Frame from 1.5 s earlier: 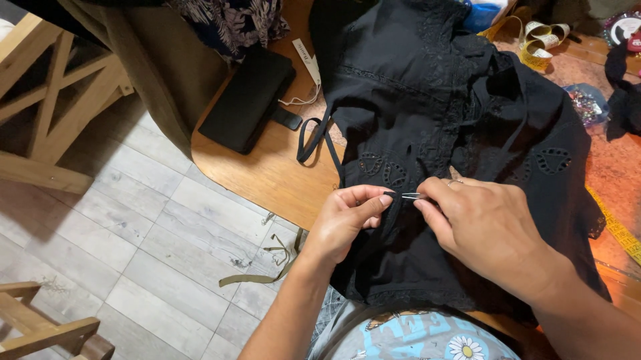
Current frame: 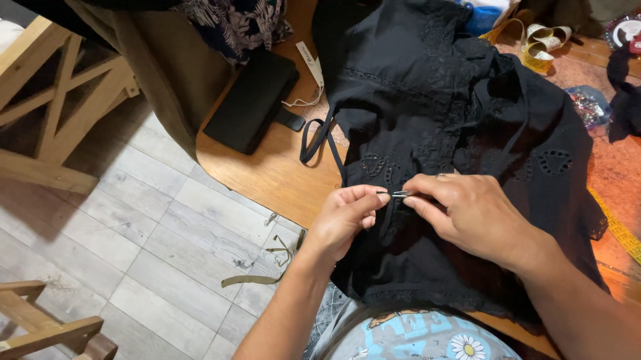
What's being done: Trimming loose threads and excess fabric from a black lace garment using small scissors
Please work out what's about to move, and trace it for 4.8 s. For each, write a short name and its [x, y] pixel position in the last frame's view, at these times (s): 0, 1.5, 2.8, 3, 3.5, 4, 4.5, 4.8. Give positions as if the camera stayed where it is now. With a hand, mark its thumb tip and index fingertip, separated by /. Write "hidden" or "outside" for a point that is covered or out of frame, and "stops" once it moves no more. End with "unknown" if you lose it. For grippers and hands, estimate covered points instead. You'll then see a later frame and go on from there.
small metal thread snips: [409, 194] [411, 192] [412, 191] [412, 193] [410, 192] [424, 189] [409, 238] [431, 197]
right hand: [409, 204]/[407, 192] [412, 200]/[419, 194] [414, 199]/[419, 192] [413, 200]/[420, 195] [410, 200]/[413, 192] [404, 197]/[406, 200] [385, 249]/[390, 248] [419, 206]/[425, 199]

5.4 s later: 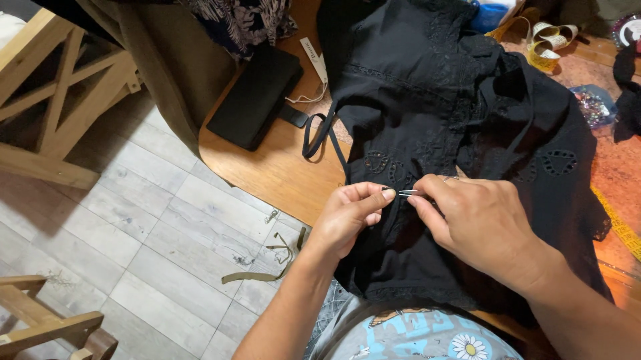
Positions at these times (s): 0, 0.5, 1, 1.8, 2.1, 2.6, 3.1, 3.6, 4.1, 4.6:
right hand: [415, 200]/[425, 196] [415, 200]/[426, 197] [419, 197]/[432, 195] [413, 204]/[427, 201] [414, 206]/[428, 202] [414, 204]/[430, 206] [414, 202]/[432, 208] [410, 204]/[414, 196] [410, 199]/[409, 196] [412, 199]/[418, 192]

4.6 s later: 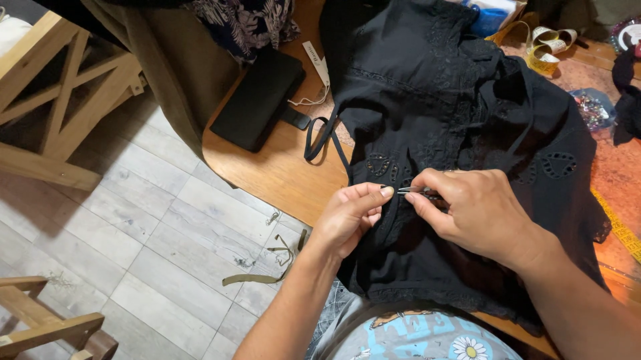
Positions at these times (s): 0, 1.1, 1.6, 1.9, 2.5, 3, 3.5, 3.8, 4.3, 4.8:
small metal thread snips: [419, 191] [431, 176] [429, 181] [425, 186] [427, 179] [425, 184] [424, 188] [423, 192] [433, 184] [442, 178]
right hand: [413, 198]/[419, 191] [407, 191]/[410, 166] [409, 191]/[420, 174] [410, 194]/[422, 177] [405, 193]/[417, 179] [405, 197]/[416, 181] [406, 201]/[417, 183] [411, 206]/[420, 185] [408, 200]/[419, 184] [423, 195]/[433, 180]

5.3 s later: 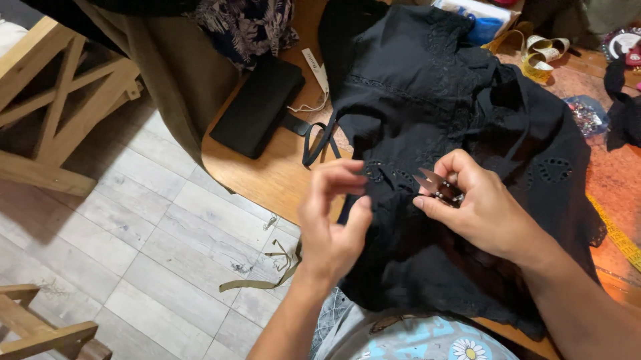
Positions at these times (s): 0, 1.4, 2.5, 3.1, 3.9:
small metal thread snips: [441, 187] [421, 189] [435, 187] [455, 200] [432, 241]
left hand: [363, 197]/[357, 182] [400, 211]/[391, 216] [387, 218]/[386, 226] [385, 216]/[380, 226] [391, 219]/[394, 230]
right hand: [418, 202]/[436, 188] [396, 200]/[411, 211] [409, 202]/[414, 188] [419, 217]/[428, 215] [423, 219]/[404, 257]

